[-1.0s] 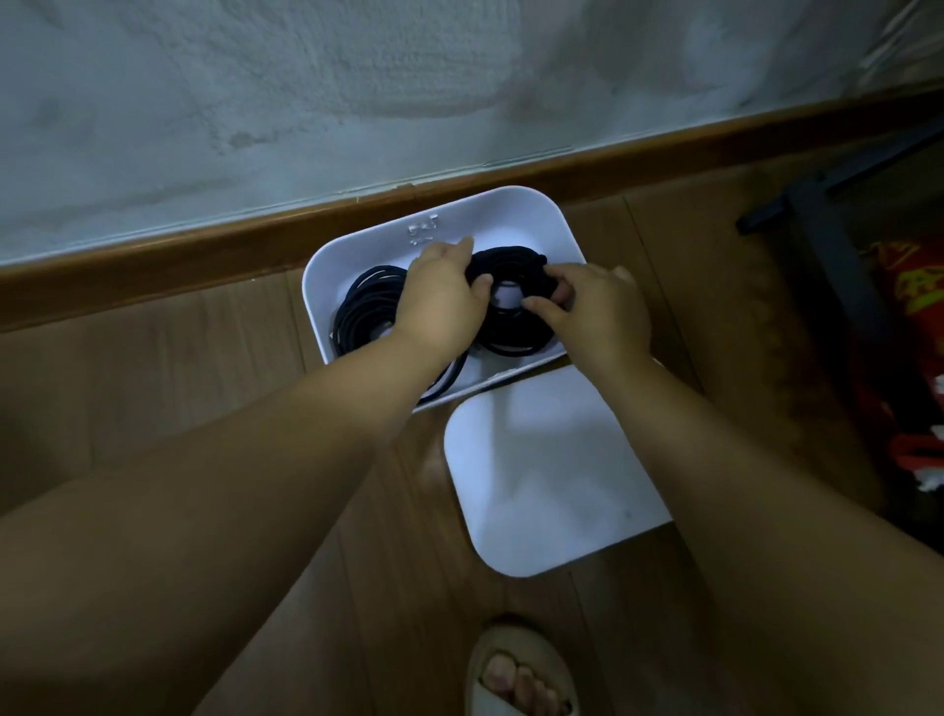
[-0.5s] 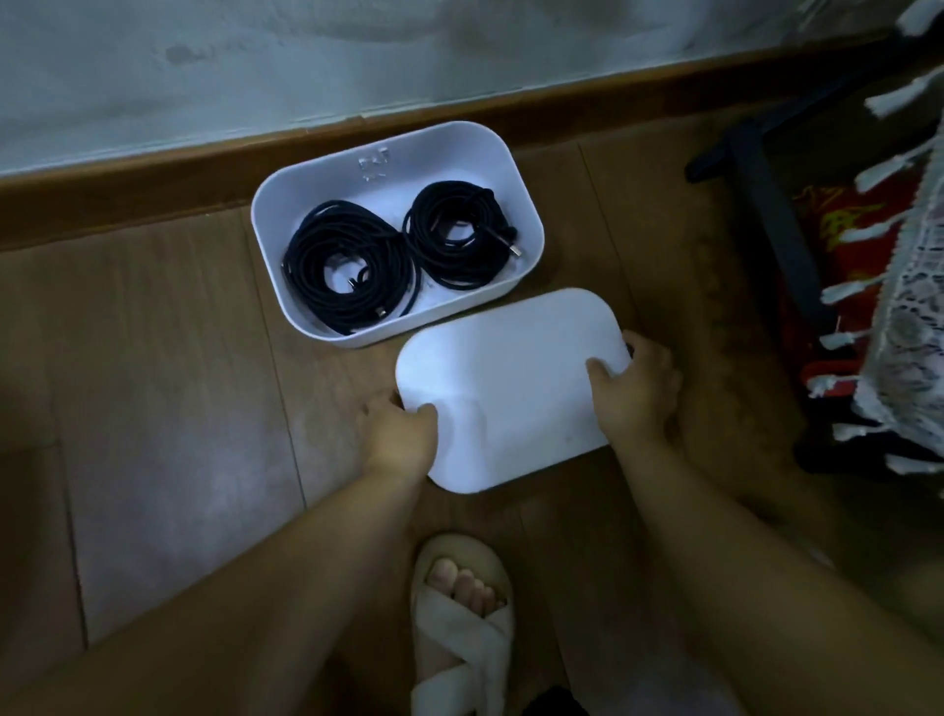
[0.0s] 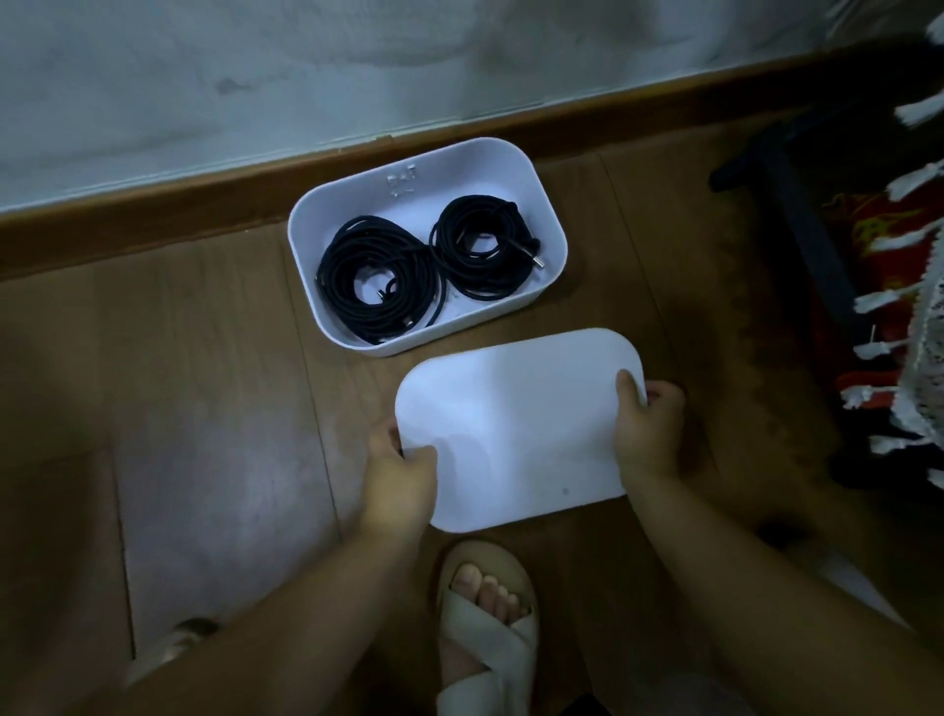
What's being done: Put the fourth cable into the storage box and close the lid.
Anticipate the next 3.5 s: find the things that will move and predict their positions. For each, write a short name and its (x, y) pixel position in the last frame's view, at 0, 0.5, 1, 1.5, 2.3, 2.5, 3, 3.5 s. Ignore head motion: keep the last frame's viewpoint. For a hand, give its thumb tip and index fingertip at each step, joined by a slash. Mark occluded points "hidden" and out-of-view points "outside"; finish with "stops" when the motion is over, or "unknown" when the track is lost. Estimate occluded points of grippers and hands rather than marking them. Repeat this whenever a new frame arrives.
white box lid: (521, 428) (420, 257) (430, 236) (430, 249) (423, 259) (421, 257) (426, 241) (420, 228)
left hand: (427, 440)/(405, 413) (303, 298)/(275, 252) (318, 243)/(297, 226) (325, 263)/(282, 239) (396, 289)/(359, 219) (369, 324)/(325, 264) (363, 321)/(305, 275) (354, 298)/(299, 256)
right hand: (626, 373)/(640, 382) (550, 196)/(560, 168) (524, 176)/(540, 179) (523, 186)/(544, 190) (461, 244)/(476, 187) (491, 289)/(515, 234) (514, 282)/(566, 233) (509, 261)/(561, 216)

